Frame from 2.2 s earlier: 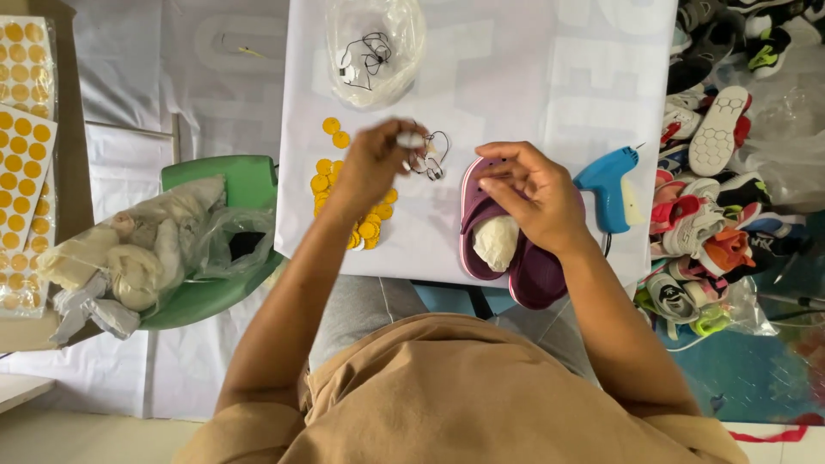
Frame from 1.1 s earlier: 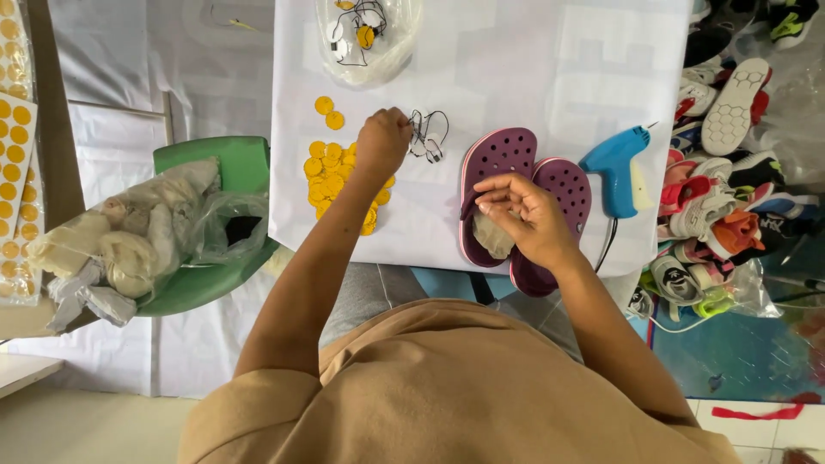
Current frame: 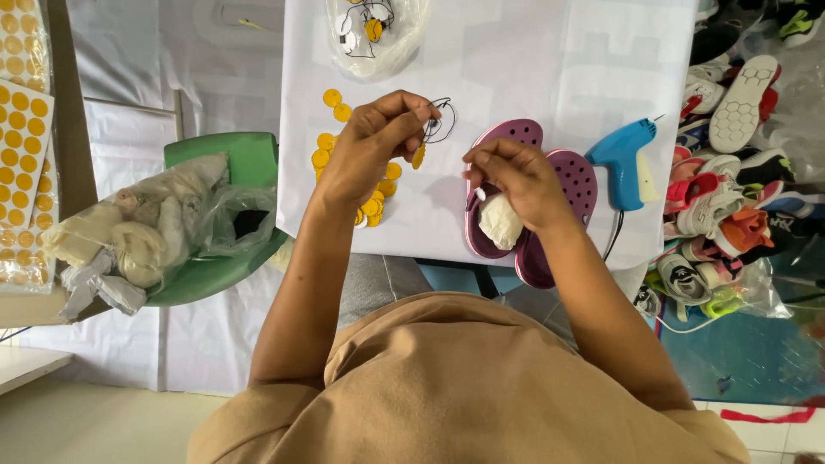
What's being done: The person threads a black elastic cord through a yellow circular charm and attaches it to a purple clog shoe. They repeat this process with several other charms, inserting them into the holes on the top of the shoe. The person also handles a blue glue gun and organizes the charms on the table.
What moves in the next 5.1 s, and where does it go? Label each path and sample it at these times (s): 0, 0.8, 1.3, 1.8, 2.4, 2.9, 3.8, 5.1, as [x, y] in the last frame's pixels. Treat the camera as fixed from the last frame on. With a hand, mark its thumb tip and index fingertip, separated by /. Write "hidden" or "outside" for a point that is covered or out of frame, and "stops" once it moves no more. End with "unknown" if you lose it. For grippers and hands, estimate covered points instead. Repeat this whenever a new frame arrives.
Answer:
yellow and white charms on black cords: [420, 146] [490, 173] [503, 194] [513, 212] [572, 162] [573, 146] [582, 143] [569, 163]
left hand: [425, 112]/[432, 119] [470, 195]/[478, 196] [502, 215]/[506, 206] [430, 132]/[429, 126] [388, 107]/[395, 108] [393, 114]/[407, 101] [383, 145]/[393, 134] [414, 94]/[419, 81]
right hand: [481, 156]/[470, 159] [527, 129]/[504, 128] [491, 169]/[467, 160] [516, 166]/[504, 185] [592, 107]/[577, 126] [601, 83]/[581, 103] [609, 86]/[595, 103] [592, 111]/[581, 125]

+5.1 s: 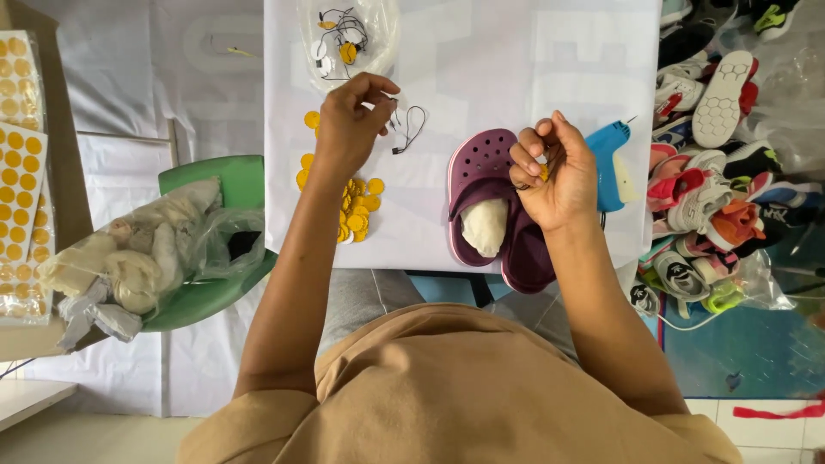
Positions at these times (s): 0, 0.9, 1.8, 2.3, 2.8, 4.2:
clear plastic bag: [348, 41] [348, 41] [348, 41] [360, 48] [386, 53] [387, 62]
bunch of round charms on black cords: [339, 43] [339, 43] [339, 43] [355, 40] [378, 60] [379, 70]
yellow and white charms on black cords: [541, 168] [421, 131] hidden hidden hidden hidden
left hand: [391, 108]/[395, 96] [424, 111]/[425, 84] [304, 49]/[295, 33] [342, 68]/[338, 84] [340, 75]/[338, 64] [353, 96]/[336, 68]
right hand: [559, 117]/[549, 131] [508, 122]/[474, 117] [493, 153]/[466, 158] [473, 166]/[452, 167] [468, 162]/[452, 163] [474, 162]/[482, 124]

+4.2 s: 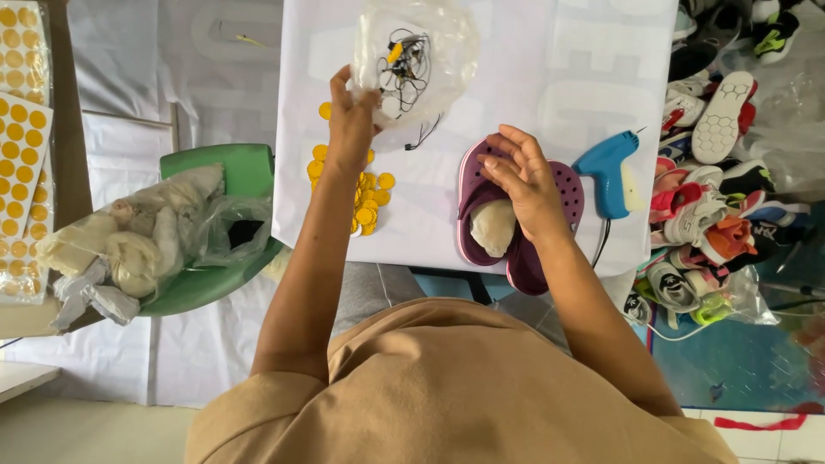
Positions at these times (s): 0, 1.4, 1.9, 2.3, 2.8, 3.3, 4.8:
clear plastic bag: [415, 62] [492, 135] [455, 99] [377, 50] [372, 60] stops
bunch of round charms on black cords: [404, 70] [477, 144] [450, 109] [376, 39] [371, 46] [374, 44] [443, 125]
left hand: [373, 94]/[357, 66] [449, 165]/[433, 119] [414, 128]/[392, 100] [358, 62]/[325, 53] [351, 86]/[317, 72] [361, 66]/[364, 45] [430, 115]/[441, 98]
right hand: [492, 166]/[500, 129] [493, 149]/[490, 122] [495, 160]/[499, 126] [521, 207]/[524, 180] [505, 223]/[504, 204] [497, 234]/[494, 215] [493, 232]/[490, 220]

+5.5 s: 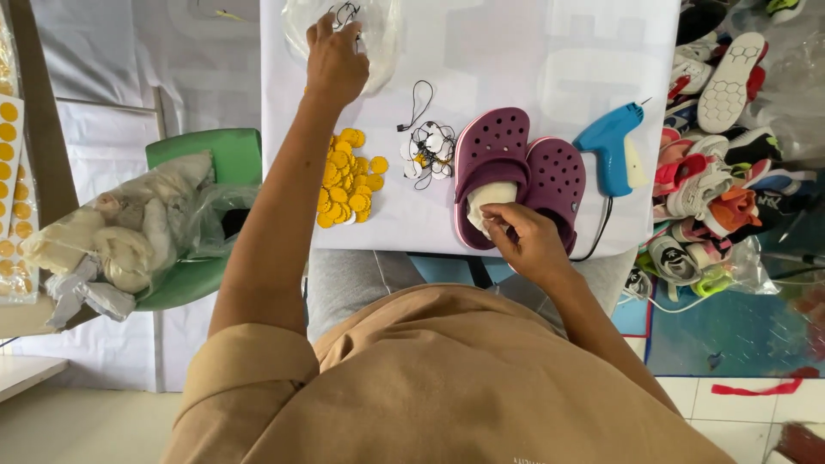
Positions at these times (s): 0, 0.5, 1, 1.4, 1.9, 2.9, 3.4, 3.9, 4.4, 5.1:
black cord loop: [418, 104] [418, 104] [418, 104] [418, 104] [419, 100] [340, 115] [297, 124] [277, 107] [288, 118] [273, 126]
left hand: [354, 59]/[354, 25] [359, 44]/[370, 35] [420, 141]/[435, 125] [406, 107]/[404, 107] [410, 93]/[404, 94] [284, 85]/[280, 76] [289, 82]/[286, 65] [288, 64]/[286, 52] [293, 100]/[300, 91] [284, 102]/[297, 82]
right hand: [487, 225]/[485, 209] [488, 227]/[486, 211] [487, 231]/[481, 218] [484, 231]/[477, 219] [482, 236]/[478, 219] [466, 255]/[459, 237] [467, 265]/[459, 246] [464, 269]/[457, 248] stops

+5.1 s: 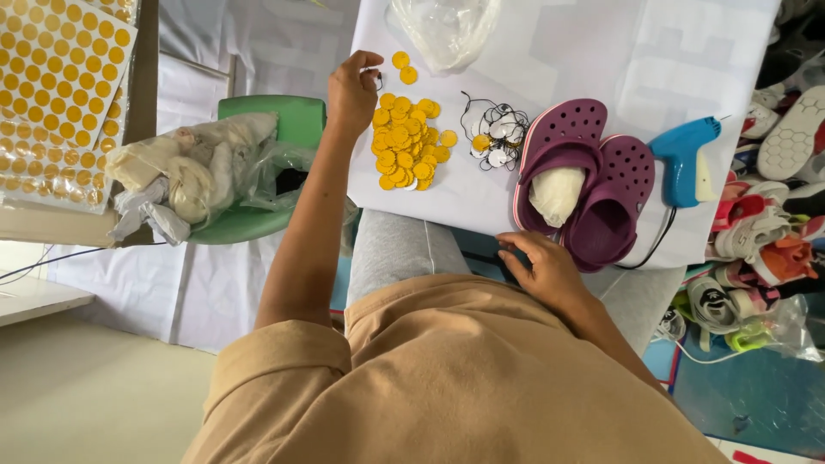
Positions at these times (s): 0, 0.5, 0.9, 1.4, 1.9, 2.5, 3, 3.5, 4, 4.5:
purple clog: [558, 168] [558, 168] [558, 168] [558, 168] [558, 168] [558, 168] [558, 168] [561, 167] [542, 145] [546, 153]
white paper stuffing wad: [556, 195] [556, 195] [556, 195] [556, 195] [556, 195] [556, 195] [556, 195] [558, 200] [541, 176] [544, 189]
left hand: [362, 80]/[378, 63] [364, 77]/[376, 62] [360, 63]/[377, 53] [377, 60]/[387, 58] [371, 69]/[370, 67] [494, 228]/[495, 232] [470, 275]/[486, 272] [491, 239]/[511, 233] [507, 218]/[512, 216] [507, 224]/[512, 219]
right hand: [504, 257]/[501, 239] [503, 259]/[501, 241] [501, 257]/[500, 241] [502, 259]/[499, 243] [502, 260]/[498, 242] [501, 273]/[495, 259] [528, 285]/[522, 277] [539, 232]/[543, 213] [522, 216]/[525, 177] [524, 204]/[533, 167]

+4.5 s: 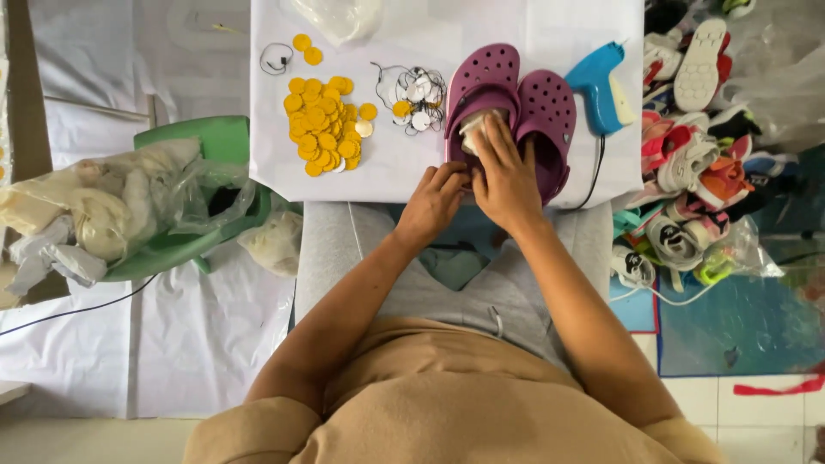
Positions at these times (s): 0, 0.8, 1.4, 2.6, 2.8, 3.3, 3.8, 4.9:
purple clog: [481, 110] [482, 119] [480, 111] [456, 113] [461, 117] [474, 118] stops
purple clog: [544, 133] [546, 124] [554, 108] [538, 101] [539, 103] [548, 105] stops
bunch of round charms on black cords: [416, 99] [416, 99] [418, 76] [397, 62] stops
left hand: [462, 188]/[466, 182] [462, 187]/[470, 177] [438, 123]/[433, 93] [428, 152]/[415, 113] [439, 152]/[411, 119] [424, 139]/[407, 113] [374, 100]/[380, 90] [369, 59]/[363, 56]
right hand: [476, 167]/[474, 128] [510, 193]/[523, 179] [513, 180]/[526, 168] [504, 169]/[518, 157] [506, 171]/[522, 155] [504, 177]/[539, 152] [505, 177]/[537, 154] [514, 173]/[540, 148]

